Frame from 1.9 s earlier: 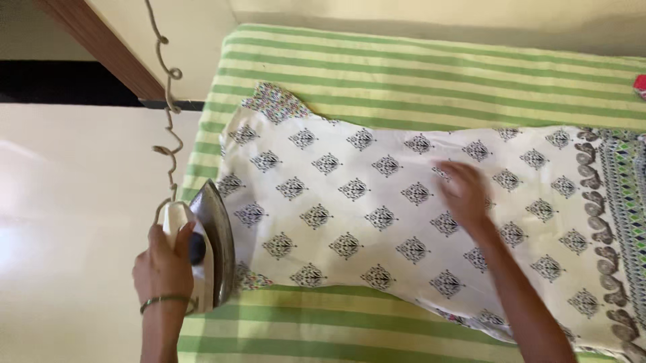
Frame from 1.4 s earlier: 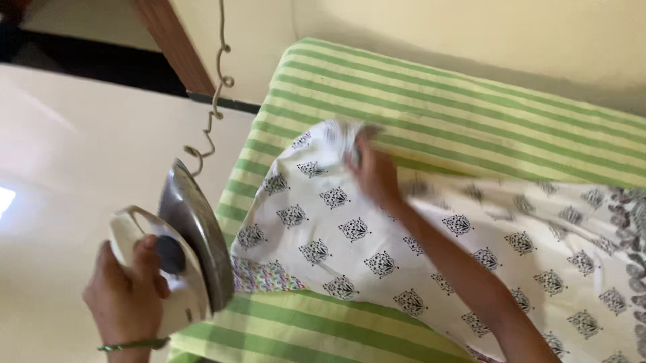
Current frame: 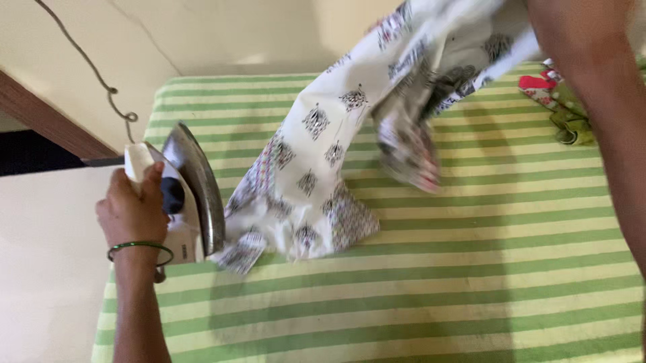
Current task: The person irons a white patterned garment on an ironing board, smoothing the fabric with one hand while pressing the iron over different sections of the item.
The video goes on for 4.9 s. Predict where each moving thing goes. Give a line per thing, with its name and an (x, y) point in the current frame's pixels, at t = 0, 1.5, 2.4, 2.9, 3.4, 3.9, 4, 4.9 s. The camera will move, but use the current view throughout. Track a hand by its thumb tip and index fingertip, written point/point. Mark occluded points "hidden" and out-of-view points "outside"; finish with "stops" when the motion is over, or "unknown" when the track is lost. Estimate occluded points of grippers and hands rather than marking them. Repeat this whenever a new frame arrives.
white corded clothes iron: (180, 202) (168, 214) (215, 212) (250, 209) (245, 224) (227, 218) (222, 222) (163, 239)
white patterned garment: hidden (336, 170) (338, 167) (341, 176) (348, 194) (358, 185) (358, 185) (402, 182)
left hand: (162, 164)/(145, 191) (151, 180)/(131, 203) (203, 185)/(185, 201) (240, 180)/(221, 198) (238, 195)/(211, 199) (213, 198)/(197, 215) (209, 201)/(191, 221) (146, 221)/(129, 239)

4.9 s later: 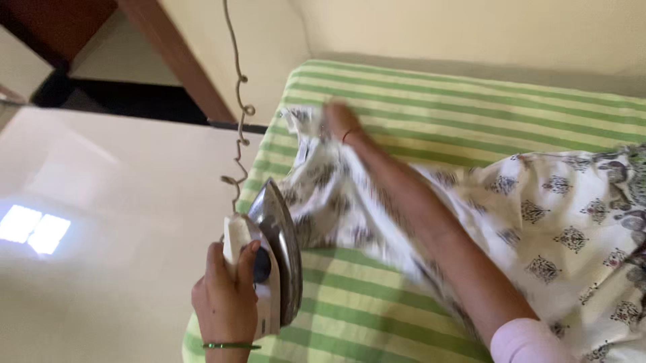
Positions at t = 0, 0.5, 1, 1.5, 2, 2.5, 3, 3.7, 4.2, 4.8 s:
white corded clothes iron: (264, 265) (266, 244) (346, 250) (354, 252) (366, 250) (289, 267) (277, 264) (318, 251) (335, 258) (323, 255)
white patterned garment: (495, 232) (473, 248) (426, 251) (416, 234) (438, 243) (472, 251) (475, 251) (400, 245) (403, 241) (413, 226)
left hand: (254, 245)/(235, 259) (260, 220)/(235, 235) (347, 225)/(318, 227) (357, 225)/(332, 230) (368, 221)/(343, 233) (282, 250)/(260, 256) (273, 250)/(253, 260) (306, 239)/(293, 240) (333, 237)/(313, 248) (325, 233)/(304, 245)
right hand: (323, 124)/(327, 112) (278, 308)/(269, 297) (589, 238)/(596, 224) outside outside (366, 159)/(362, 153) (319, 145)/(319, 132) outside outside outside

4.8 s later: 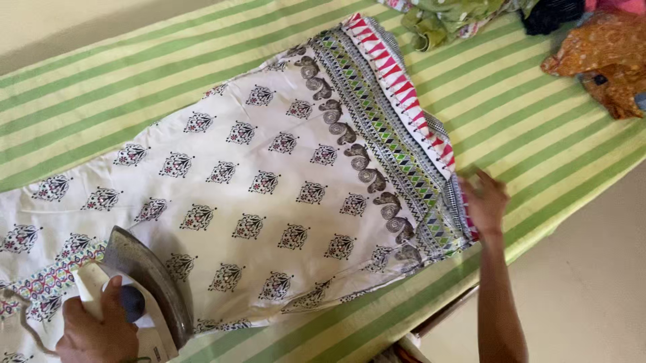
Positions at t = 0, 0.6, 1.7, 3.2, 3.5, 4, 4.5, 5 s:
white corded clothes iron: (138, 302) (147, 289) (113, 309) outside outside outside outside (108, 290)
white patterned garment: (227, 207) (223, 209) (227, 223) (227, 223) (247, 194) (186, 218) (242, 216) (242, 216)
left hand: (121, 282)/(105, 310) (128, 259)/(102, 283) (79, 299)/(68, 311) outside outside outside outside (96, 261)/(85, 272)
right hand: (456, 180)/(471, 169) (433, 151)/(435, 139) (289, 180)/(287, 166) (92, 222)/(86, 211) outside outside (139, 315)/(116, 303) (233, 254)/(228, 217)

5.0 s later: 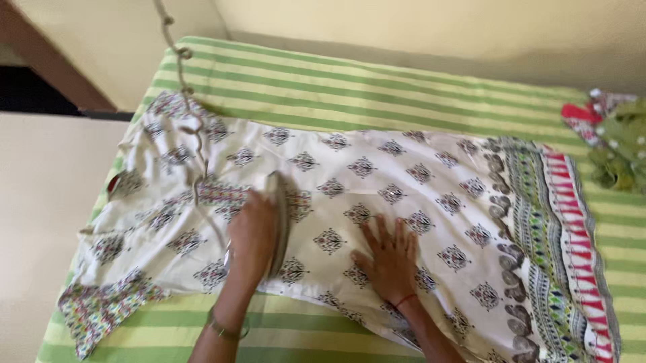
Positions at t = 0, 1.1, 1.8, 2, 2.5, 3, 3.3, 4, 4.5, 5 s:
white corded clothes iron: (265, 226) (278, 213) (297, 241) (312, 188) (321, 251) (343, 205) (362, 206) (370, 223) (334, 223) (375, 217)
white patterned garment: (368, 217) (368, 217) (368, 217) (368, 217) (368, 217) (368, 217) (368, 217) (368, 217) (356, 226) (368, 229)
left hand: (273, 200)/(258, 204) (278, 190)/(259, 186) (298, 215)/(282, 213) (314, 165)/(298, 160) (322, 230)/(306, 229) (362, 195)/(351, 182) (377, 203)/(372, 188) (381, 220)/(378, 205) (331, 231)/(331, 204) (378, 221)/(375, 203)
right hand: (354, 254)/(365, 222) (357, 256)/(369, 224) (375, 274)/(388, 243) (386, 291)/(399, 259) (387, 333)/(408, 287) (401, 337)/(426, 293) (473, 336)/(500, 311) (592, 330)/(626, 332) (533, 155)/(549, 154) (543, 176)/(566, 160)

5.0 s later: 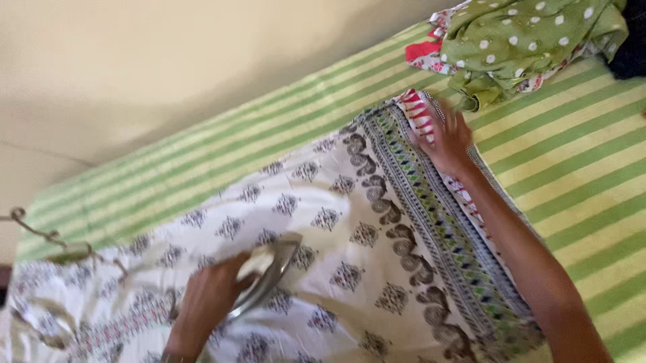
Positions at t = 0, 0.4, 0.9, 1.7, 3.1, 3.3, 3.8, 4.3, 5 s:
white corded clothes iron: (252, 276) (336, 238) (321, 254) (338, 234) (305, 237) (363, 215) (290, 288) (380, 239) (299, 326)
left hand: (254, 280)/(249, 259) (355, 226)/(350, 209) (333, 248)/(330, 225) (353, 223)/(346, 204) (322, 229)/(318, 210) (381, 204)/(377, 187) (305, 279)/(301, 258) (399, 236)/(392, 215) (316, 319)/(313, 294)
right hand: (412, 135)/(427, 107) (491, 286)/(512, 254) (481, 313)/(510, 283) (474, 314)/(481, 283) (432, 308)/(458, 273) (432, 309)/(459, 275) (433, 309)/(468, 272) (432, 310)/(470, 272) (434, 310)/(476, 272)

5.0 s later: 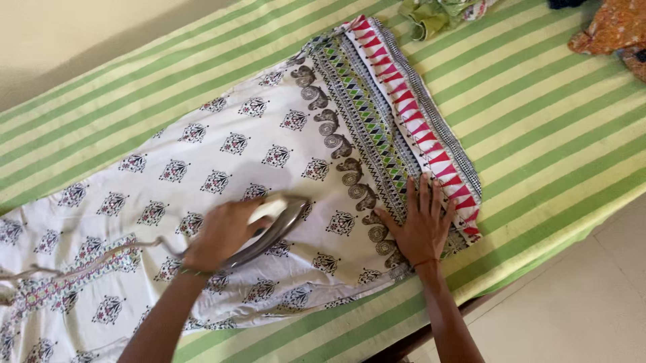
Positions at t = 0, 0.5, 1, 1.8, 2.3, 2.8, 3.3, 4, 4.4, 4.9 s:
white corded clothes iron: (257, 229) (330, 187) (310, 221) (276, 251) (371, 205) (290, 260) (361, 222) (325, 221) (376, 151) (276, 224)
left hand: (272, 221)/(269, 203) (348, 184)/(347, 170) (329, 216)/(328, 203) (296, 244)/(291, 228) (393, 200)/(396, 192) (311, 252)/(303, 233) (387, 210)/(385, 200) (341, 207)/(340, 195) (392, 142)/(389, 129) (296, 213)/(284, 198)
right hand: (377, 211)/(412, 178) (420, 203)/(430, 182) (432, 211)/(440, 187) (463, 218)/(474, 199) (457, 207)/(465, 199) (463, 206)/(471, 206) (407, 256)/(405, 250) (419, 195)/(428, 171) (415, 204)/(445, 190) (415, 205)/(443, 186)

